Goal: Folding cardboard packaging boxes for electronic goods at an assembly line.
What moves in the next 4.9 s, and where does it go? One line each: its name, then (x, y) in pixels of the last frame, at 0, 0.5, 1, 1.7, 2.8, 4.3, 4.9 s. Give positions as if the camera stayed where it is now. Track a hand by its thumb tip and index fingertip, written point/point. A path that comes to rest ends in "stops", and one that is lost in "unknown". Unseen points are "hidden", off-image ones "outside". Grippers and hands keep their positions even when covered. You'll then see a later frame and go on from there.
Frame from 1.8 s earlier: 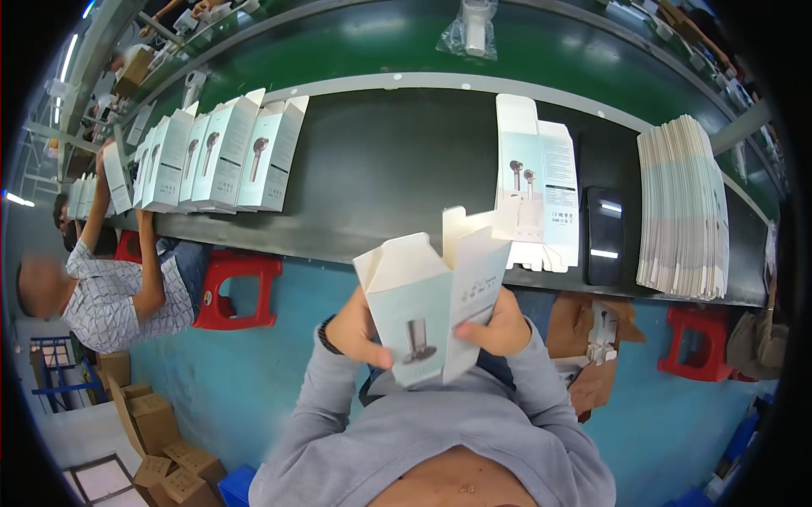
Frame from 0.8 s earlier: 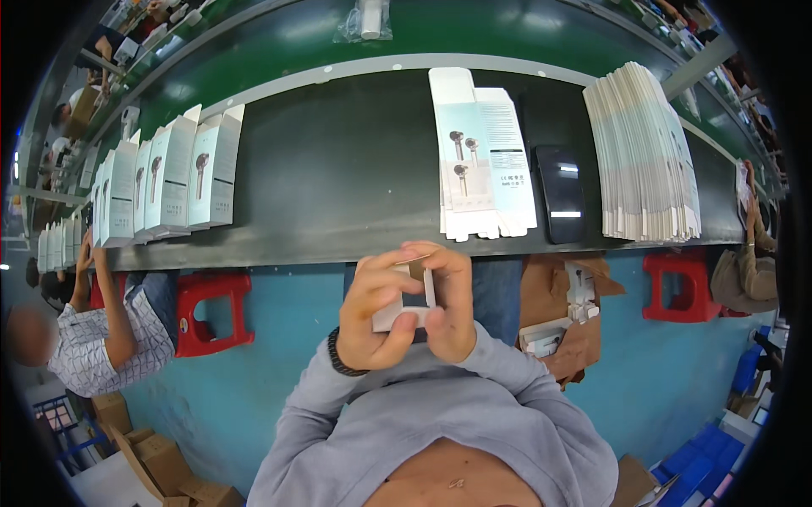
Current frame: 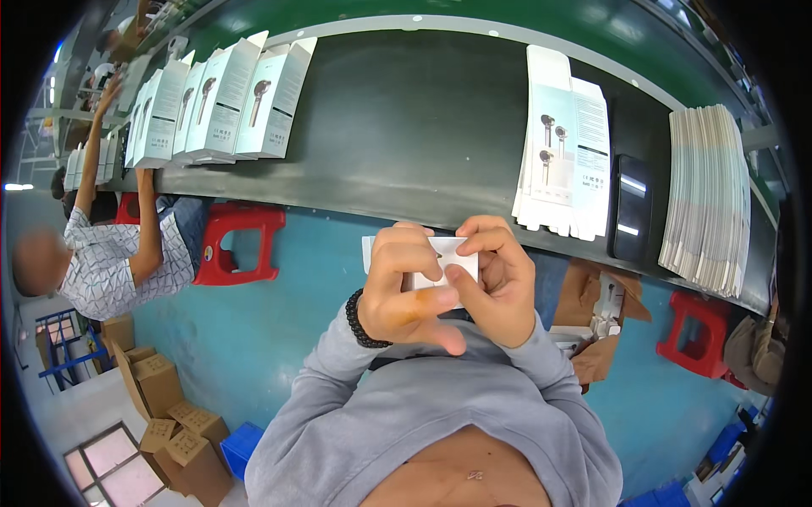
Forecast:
pale blue product box: (431, 266) (407, 268) (154, 113) (166, 108) stops
pale blue product box: (565, 148) (565, 148) (565, 148) (566, 162) (434, 258) (500, 274) (469, 279)
left hand: (461, 368)/(452, 300) (420, 329)/(425, 241) (149, 178)/(119, 175) (330, 180)/(245, 129) (444, 285)/(414, 253) (473, 276)/(480, 267) (489, 361)/(466, 303)
right hand: (451, 272)/(456, 251) (416, 313)/(435, 212) (485, 234)/(493, 180) (534, 257)/(536, 231) (442, 305)/(458, 244) (520, 278)/(523, 243) (477, 277)/(468, 244)

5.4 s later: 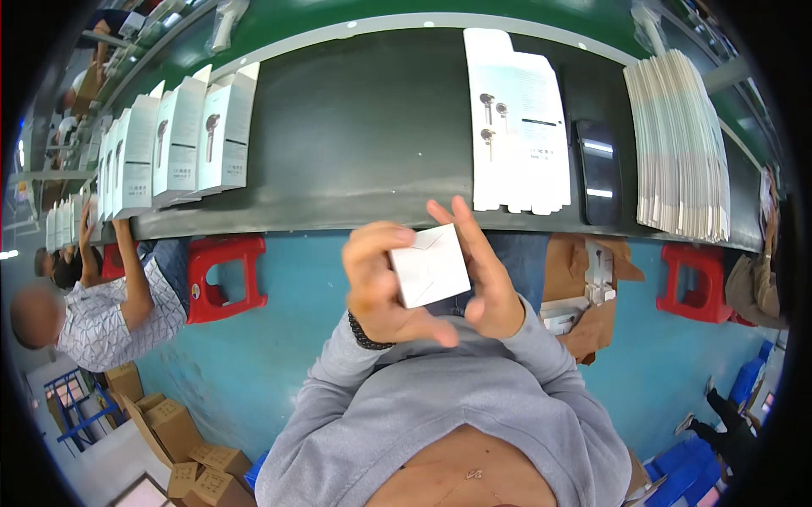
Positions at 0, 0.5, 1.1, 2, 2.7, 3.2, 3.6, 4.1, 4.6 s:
pale blue product box: (429, 266) (247, 327) (145, 141) stops
pale blue product box: (519, 127) (519, 127) (519, 127) (430, 207) (426, 237) (466, 228) (435, 248) (442, 276) (439, 275)
left hand: (466, 348)/(395, 282) (228, 375)/(172, 324) (163, 167)/(118, 187) (440, 263)/(462, 233) (389, 301)/(402, 219) (448, 310)/(394, 202) (447, 300)/(448, 222) (448, 285)/(385, 259) (467, 296)/(432, 295)
right hand: (441, 291)/(451, 203) (435, 320)/(433, 207) (507, 234)/(501, 198) (550, 231)/(551, 209) (471, 263)/(454, 227) (451, 312)/(482, 189) (429, 315)/(459, 222) (469, 289)/(471, 240) (452, 270)/(438, 237)

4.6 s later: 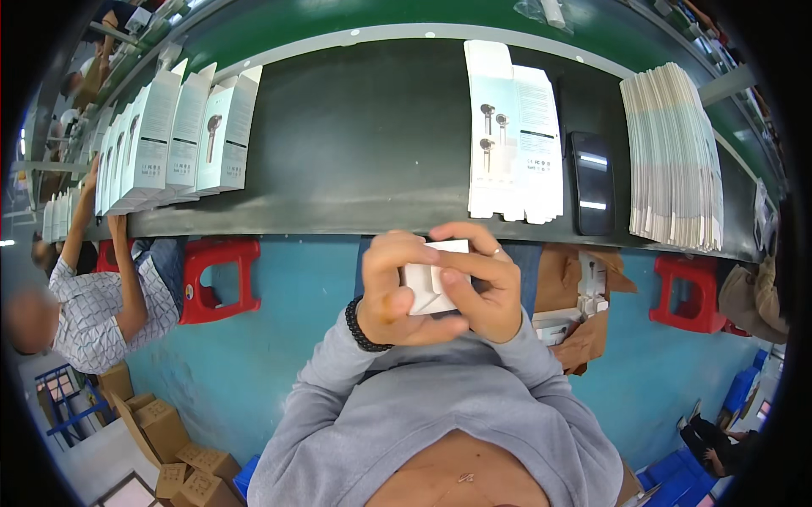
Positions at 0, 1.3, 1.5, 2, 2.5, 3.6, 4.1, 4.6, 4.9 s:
pale blue product box: (434, 279) (174, 169) (192, 138) (201, 132) stops
pale blue product box: (515, 136) (515, 136) (515, 136) (524, 142) (432, 240) (434, 240) (457, 248) (452, 275) (450, 274)
left hand: (461, 300)/(429, 293) (198, 242)/(131, 244) (203, 187)/(164, 194) (289, 190)/(211, 182) (449, 291)/(479, 275) (386, 341)/(445, 206) (438, 352)/(447, 227) (434, 281)/(422, 272) (458, 358)/(354, 303)
right hand: (447, 274)/(434, 241) (474, 247)/(496, 178) (487, 242)/(490, 192) (529, 230)/(525, 216) (545, 321)/(540, 306) (474, 251)/(474, 183) (447, 303)/(474, 193) (476, 294)/(475, 238) (441, 278)/(432, 253)

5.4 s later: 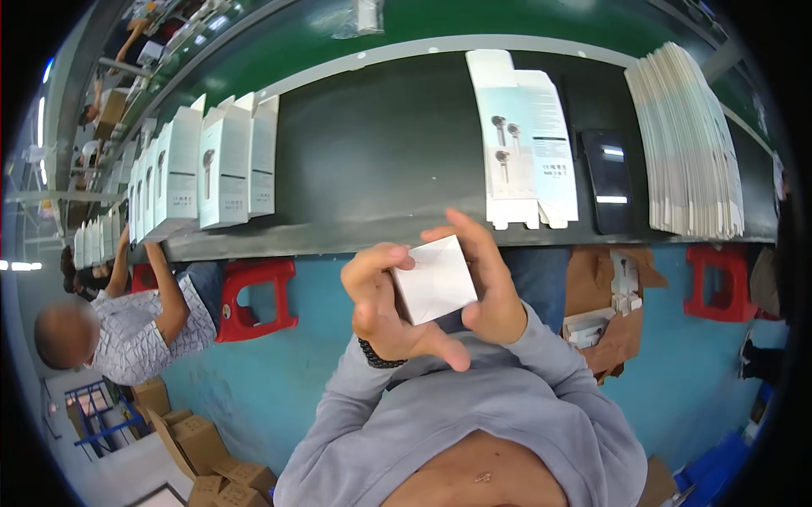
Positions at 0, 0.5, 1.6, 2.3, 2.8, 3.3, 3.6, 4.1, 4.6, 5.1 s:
pale blue product box: (433, 279) (278, 257) (194, 156) stops
pale blue product box: (524, 142) (524, 142) (442, 164) (424, 298) (401, 259) (456, 242) (432, 250) (462, 271) (429, 287) (424, 275)
left hand: (477, 372)/(354, 314) (249, 347)/(179, 307) (421, 261)/(392, 257) (393, 309)/(386, 276) (376, 341)/(423, 200) (434, 315)/(415, 222) (445, 300)/(437, 255) (453, 282)/(450, 277) (474, 327)/(421, 289) (478, 318)/(451, 280)
right hand: (436, 307)/(443, 223) (429, 326)/(420, 244) (527, 278)/(518, 258) (502, 304)/(495, 221) (453, 283)/(453, 218) (438, 303)/(466, 201) (429, 309)/(451, 217) (488, 281)/(490, 239) (456, 282)/(442, 216) (442, 277)/(426, 233)

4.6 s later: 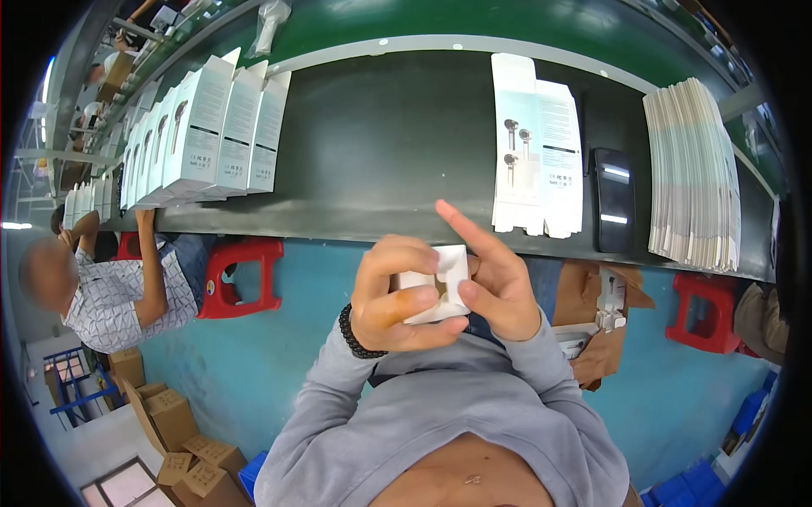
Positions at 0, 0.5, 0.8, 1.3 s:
pale blue product box: (431, 284) (426, 271) (430, 276) (204, 280)
left hand: (473, 329)/(431, 287) (475, 320)/(460, 280) (469, 335)/(420, 276) (164, 386)/(114, 343)
right hand: (459, 281)/(451, 214) (443, 275)/(431, 229) (440, 290)/(442, 210) (457, 322)/(475, 210)

